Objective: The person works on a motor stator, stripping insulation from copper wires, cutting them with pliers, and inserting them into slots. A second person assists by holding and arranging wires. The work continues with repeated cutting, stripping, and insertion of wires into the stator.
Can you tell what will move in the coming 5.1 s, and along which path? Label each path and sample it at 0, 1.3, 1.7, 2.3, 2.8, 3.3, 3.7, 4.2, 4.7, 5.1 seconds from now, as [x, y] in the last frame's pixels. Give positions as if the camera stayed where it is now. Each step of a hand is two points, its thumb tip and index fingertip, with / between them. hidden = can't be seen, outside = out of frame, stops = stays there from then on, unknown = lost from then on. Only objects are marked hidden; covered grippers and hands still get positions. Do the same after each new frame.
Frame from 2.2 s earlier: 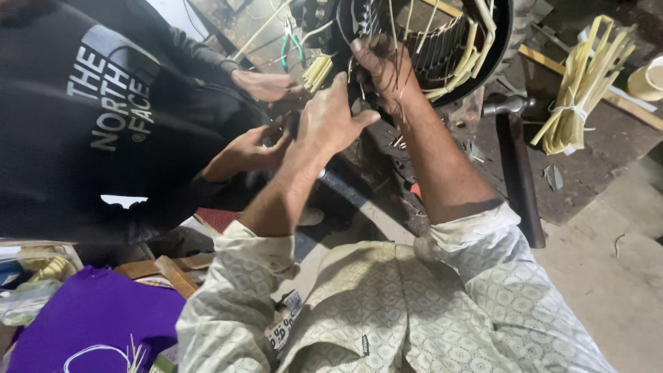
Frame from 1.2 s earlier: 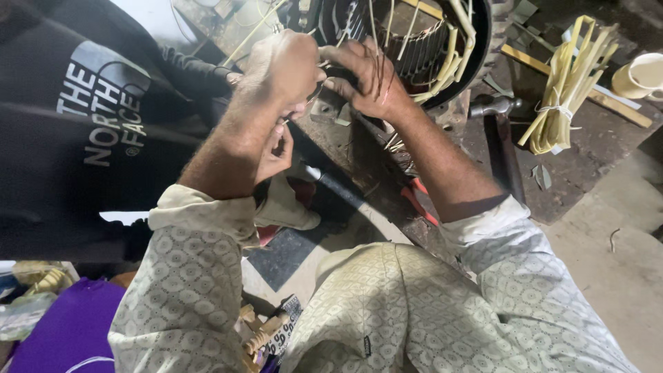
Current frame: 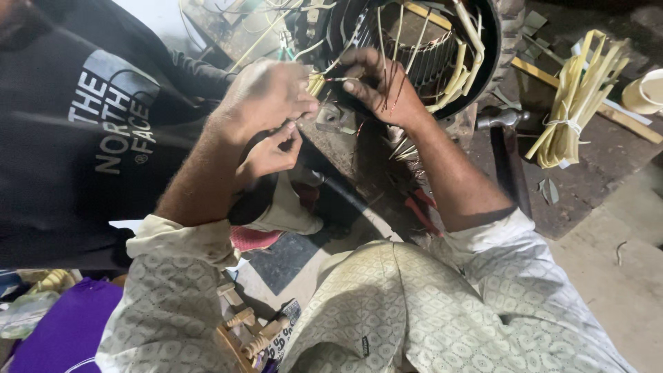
red-handled pliers: [415, 202] [415, 202] [414, 197] [405, 195] [350, 148] [336, 133] [337, 134] [343, 153] [459, 225] [491, 204]
twisted copper wire lead: [331, 80] [336, 96] [337, 103] [324, 110] [326, 106] [321, 108] [326, 106] hidden hidden hidden
left hand: [313, 99]/[304, 83] [316, 98]/[320, 106] [318, 118]/[325, 118] [314, 120]/[322, 117] [309, 122]/[321, 111] [308, 118]/[316, 118] [310, 119]/[314, 126] [306, 128]/[300, 114] [379, 177]/[382, 177] [417, 158]/[416, 147]
right hand: [344, 85]/[345, 67] [350, 99]/[345, 88] [411, 196]/[421, 174] [418, 227]/[422, 219] [348, 179]/[340, 162] [337, 167]/[335, 161] [328, 164]/[329, 163] [353, 173]/[346, 185] [472, 246]/[473, 222] [496, 236]/[514, 209]

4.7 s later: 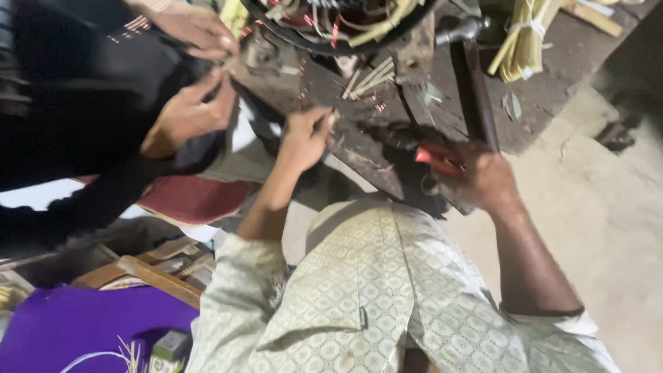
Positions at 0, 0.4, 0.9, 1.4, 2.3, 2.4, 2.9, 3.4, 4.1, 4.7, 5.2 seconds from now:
red-handled pliers: [425, 155] [455, 127] [443, 122] [430, 115] stops
left hand: [335, 117]/[338, 116] [373, 88]/[370, 76] [325, 28]/[343, 37] outside [327, 43]/[331, 30] [322, 38]/[325, 27] [304, 10]/outside [321, 39]/[310, 27] [269, 15]/outside outside outside
right hand: [439, 174]/[437, 150] [460, 160]/[476, 129] [392, 64]/[400, 39] outside outside outside outside outside [271, 2]/outside outside outside

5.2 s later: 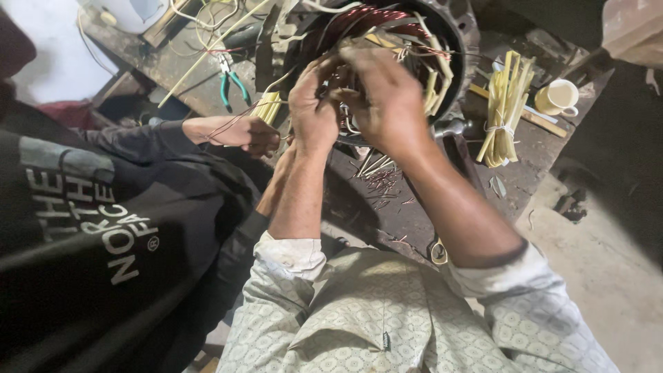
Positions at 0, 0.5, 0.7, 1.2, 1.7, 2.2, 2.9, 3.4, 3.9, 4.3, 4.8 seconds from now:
red-handled pliers: [440, 197] [440, 197] [440, 197] [443, 205] [449, 198] [472, 170] [466, 169] [463, 175] stops
ball-peen hammer: [463, 161] [463, 161] [463, 161] [463, 161] [463, 161] [513, 183] [496, 177] stops
left hand: [339, 80]/[342, 60] [325, 73]/[325, 57] [319, 66]/[318, 53] [321, 173]/[316, 162] [361, 177]/[356, 166] [352, 167]/[357, 159] [328, 136]/[333, 119] [356, 131]/[364, 121] [343, 146]/[352, 138] [348, 149]/[351, 145] [341, 146]/[350, 138]
right hand: [346, 88]/[350, 64] [456, 90]/[446, 92] [442, 140]/[444, 144] [450, 235]/[456, 229] [449, 221]/[459, 203] [453, 187]/[456, 176] [455, 188]/[456, 175] [409, 192]/[402, 186] [349, 155]/[367, 154] [366, 190]/[381, 184] [369, 184]/[378, 179]

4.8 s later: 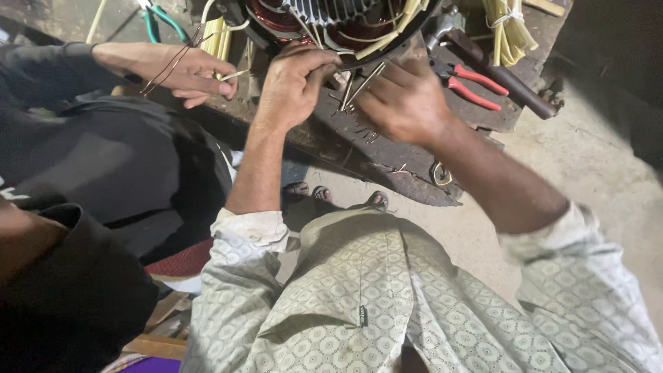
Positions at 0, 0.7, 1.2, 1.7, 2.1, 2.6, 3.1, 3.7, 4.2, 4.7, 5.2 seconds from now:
sleeved copper wire lead: [343, 54] [342, 56] [344, 60] [342, 55] [340, 56] [337, 58] [342, 58] [341, 80] [345, 81] [343, 84] [339, 88]
left hand: [322, 67]/[332, 55] [335, 64]/[338, 57] [332, 63]/[343, 52] [334, 61]/[344, 46] [308, 31]/[373, 6] [312, 73]/[327, 54] [334, 76]/[335, 70] [334, 73]/[334, 70] [332, 75]/[330, 73] [326, 75]/[329, 73] [327, 78]/[329, 77]
right hand: [363, 105]/[373, 96] [349, 89]/[361, 87] [362, 82]/[353, 94] [366, 84]/[381, 69] [381, 103]/[386, 93] [348, 92]/[340, 83] [372, 117]/[369, 110] [376, 113]/[375, 102] [368, 107]/[367, 99] [361, 107]/[364, 98] [357, 111]/[356, 109]

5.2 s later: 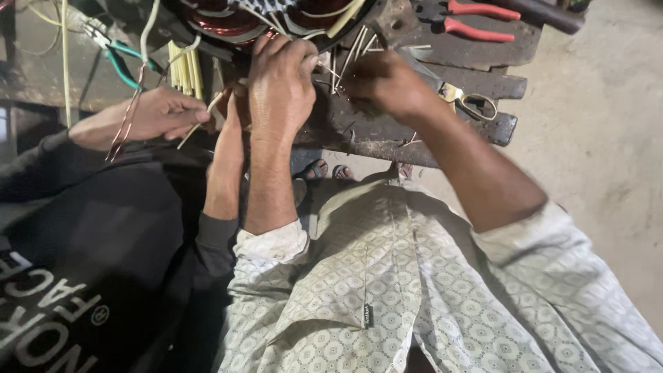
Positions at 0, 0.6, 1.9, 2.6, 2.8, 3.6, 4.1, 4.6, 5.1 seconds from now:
sleeved copper wire lead: [323, 66] [325, 64] [313, 28] [304, 35] [293, 30] [306, 29] [310, 25] [313, 25] [307, 35]
left hand: [307, 59]/[308, 58] [311, 58]/[312, 51] [306, 41]/[305, 31] [290, 41]/[289, 29] [281, 44]/[285, 33] [294, 33]/[292, 27] [302, 32]/[299, 24] [305, 36]/[304, 27] [297, 46]/[301, 34]
right hand: [349, 85]/[348, 83] [376, 101]/[372, 92] [354, 76]/[366, 81] [330, 44]/[325, 50] [313, 34]/[309, 30] [336, 64]/[339, 64] [357, 49]/[369, 50] [375, 63]/[384, 55] [320, 56]/[312, 56]

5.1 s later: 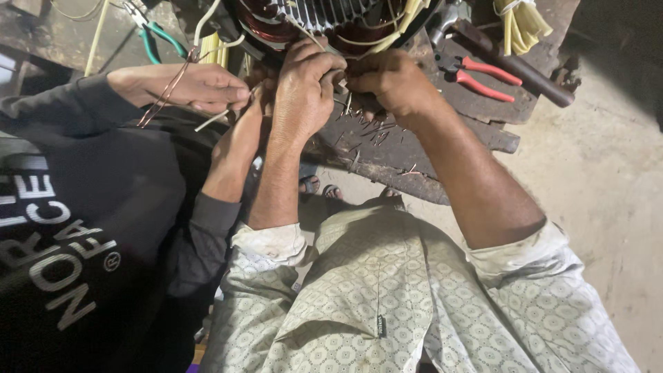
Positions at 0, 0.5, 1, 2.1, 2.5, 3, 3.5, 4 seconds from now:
sleeved copper wire lead: [344, 64] [346, 59] [344, 60] [349, 55] [356, 62] [353, 70] [352, 79] [348, 71]
left hand: [332, 72]/[338, 62] [340, 73]/[340, 68] [337, 64]/[337, 54] [333, 60]/[335, 58] [347, 65]/[343, 68] [343, 69]/[339, 69] [344, 77]/[341, 74] [339, 70]/[340, 64]
right hand: [352, 86]/[343, 83] [378, 105]/[375, 88] [418, 109]/[413, 90] [380, 70]/[374, 47] [419, 67]/[416, 58] [427, 84]/[425, 70] [418, 101]/[410, 92] [402, 112]/[400, 106]

